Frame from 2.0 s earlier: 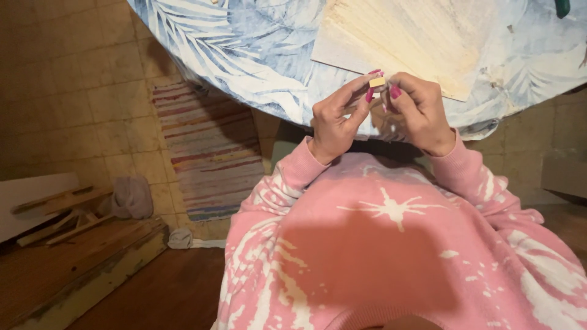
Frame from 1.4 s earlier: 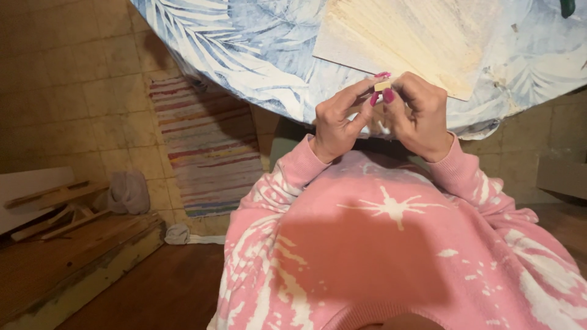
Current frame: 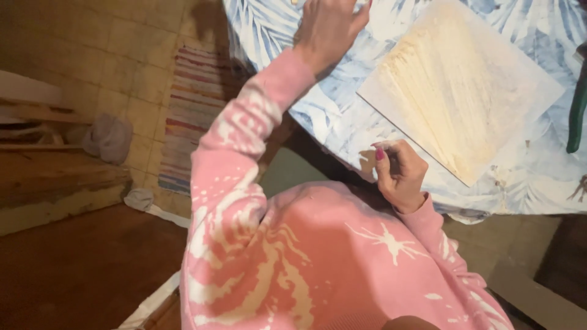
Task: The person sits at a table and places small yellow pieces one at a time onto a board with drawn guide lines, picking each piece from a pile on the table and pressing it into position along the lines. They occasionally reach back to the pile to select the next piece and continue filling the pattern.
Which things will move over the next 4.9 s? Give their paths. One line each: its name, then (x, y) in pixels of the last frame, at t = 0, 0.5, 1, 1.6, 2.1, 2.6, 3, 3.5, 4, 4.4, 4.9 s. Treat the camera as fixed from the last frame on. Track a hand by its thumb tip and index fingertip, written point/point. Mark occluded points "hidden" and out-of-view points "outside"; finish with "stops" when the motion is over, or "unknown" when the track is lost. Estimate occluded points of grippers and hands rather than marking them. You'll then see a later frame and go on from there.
small yellow rectangular tile: hidden hidden hidden hidden hidden hidden hidden (419, 128) (408, 132) (406, 123) (402, 121)
right hand: (380, 148)/(379, 146) (381, 150)/(379, 149) (379, 149)/(377, 149) (384, 147)/(382, 148) (386, 149)/(383, 148) (386, 149)/(384, 149) (418, 131)/(402, 142) (427, 125)/(416, 135) (413, 130)/(408, 141) (413, 128)/(406, 137) (414, 125)/(401, 133)

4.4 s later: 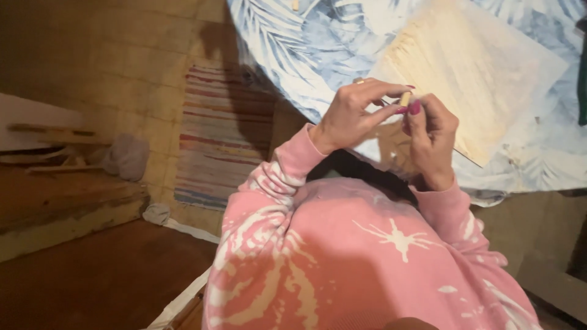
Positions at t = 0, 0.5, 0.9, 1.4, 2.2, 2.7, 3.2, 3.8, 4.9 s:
left hand: (401, 108)/(410, 88) (395, 107)/(406, 85) (396, 113)/(407, 93) (415, 152)/(427, 105) (408, 162)/(423, 110) (407, 164)/(420, 112) (409, 166)/(421, 115) (408, 165)/(419, 112) (404, 163)/(417, 110)
right hand: (413, 104)/(407, 116) (413, 102)/(402, 112) (407, 104)/(397, 112) (455, 119)/(460, 121) (453, 131)/(458, 133) (418, 82)/(423, 80) (406, 57)/(412, 61) (416, 85)/(422, 85) (456, 133)/(464, 137)

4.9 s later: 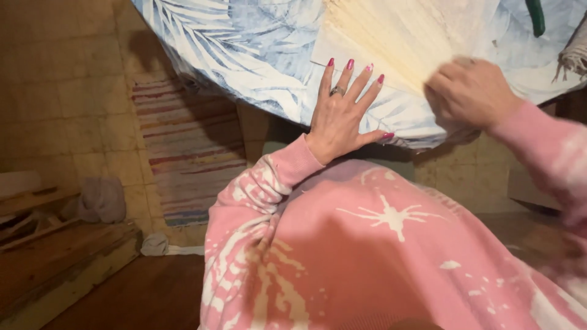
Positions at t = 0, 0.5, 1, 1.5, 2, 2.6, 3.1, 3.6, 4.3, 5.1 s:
small yellow rectangular tile: hidden (398, 97) (401, 93) (405, 89) (408, 85) (403, 90) (403, 92) hidden hidden hidden
left hand: (385, 133)/(380, 76) (394, 110)/(396, 77) (397, 85)/(404, 83) (405, 77)/(404, 80) (406, 100)/(407, 77) (405, 101)/(410, 76) (401, 103)/(408, 77) (400, 124)/(398, 76) (396, 129)/(389, 75) (400, 133)/(392, 72)
right hand: (426, 85)/(435, 86) (405, 86)/(404, 95) (406, 85)/(402, 85) (412, 86)/(408, 91) (416, 87)/(405, 94) (411, 87)/(401, 101) (410, 87)/(403, 102) (423, 79)/(428, 79) (390, 45)/(390, 45) (425, 74)/(426, 76)

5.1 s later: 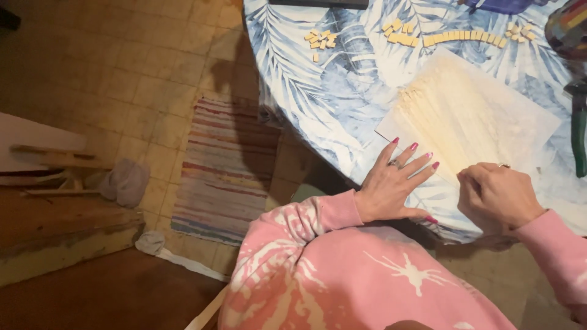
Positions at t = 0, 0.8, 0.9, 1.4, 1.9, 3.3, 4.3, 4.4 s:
left hand: (429, 217)/(436, 164) (426, 217)/(434, 163) (427, 218)/(435, 164) (440, 199)/(438, 160) (439, 175)/(436, 168) (441, 182)/(451, 166) (439, 163)/(450, 147) (439, 164)/(449, 149)
right hand: (463, 177)/(463, 179) (439, 145)/(439, 147) (424, 118)/(427, 125) (462, 180)/(466, 185) (445, 177)/(430, 182) (450, 174)/(435, 172) (457, 159)/(438, 160) (454, 160)/(437, 162)

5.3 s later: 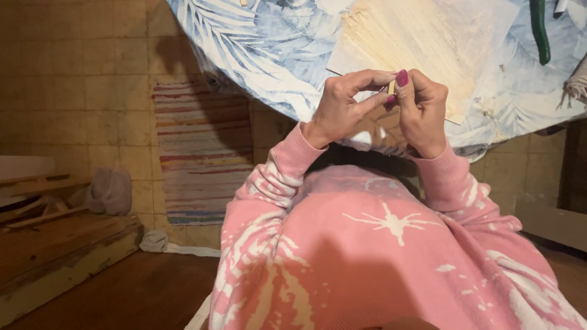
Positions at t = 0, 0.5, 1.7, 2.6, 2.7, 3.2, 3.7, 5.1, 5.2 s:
small yellow rectangular tile: (392, 88) (391, 89) hidden hidden (403, 98) (405, 107) (401, 116) (405, 111) (407, 111)
left hand: (388, 93)/(395, 74) (388, 95)/(396, 76) (391, 138)/(387, 87) (391, 116)/(390, 78) (394, 114)/(398, 79) (402, 119)/(409, 95) (402, 125)/(405, 105) (400, 125)/(412, 94) (400, 125)/(411, 95)
right hand: (400, 76)/(389, 91) (401, 80)/(389, 94) (397, 79)/(408, 81) (407, 93)/(408, 100) (408, 95)/(409, 102) (411, 108)/(408, 115) (410, 107)/(403, 120) (413, 112)/(403, 119) (417, 108)/(405, 121)

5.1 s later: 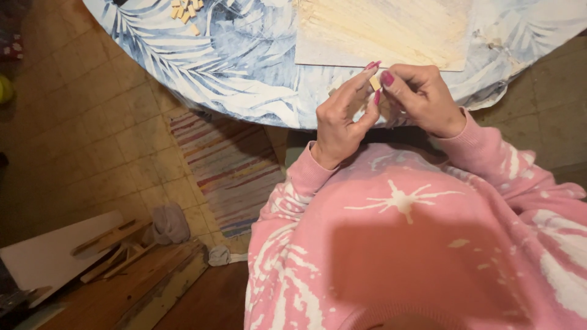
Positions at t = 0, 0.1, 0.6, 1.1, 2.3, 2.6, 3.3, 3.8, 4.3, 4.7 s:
small yellow rectangular tile: (374, 82) (376, 82) (377, 84) hidden hidden hidden (374, 68) (374, 70) (374, 74) (378, 80)
left hand: (373, 100)/(371, 66) (374, 101)/(372, 66) (375, 101)/(371, 66) (385, 113)/(362, 60) (388, 120)/(355, 62) (388, 121)/(357, 66) (369, 93)/(366, 54) (368, 90)/(368, 54) (375, 93)/(375, 56) (375, 93)/(377, 61)
right hand: (385, 79)/(378, 89) (386, 75)/(382, 91) (382, 85)/(382, 95) (402, 61)/(411, 59) (394, 59)/(403, 60) (338, 28)/(349, 28) (379, 71)/(381, 73) (382, 73)/(384, 76) (386, 72)/(375, 80) (386, 74)/(382, 79)

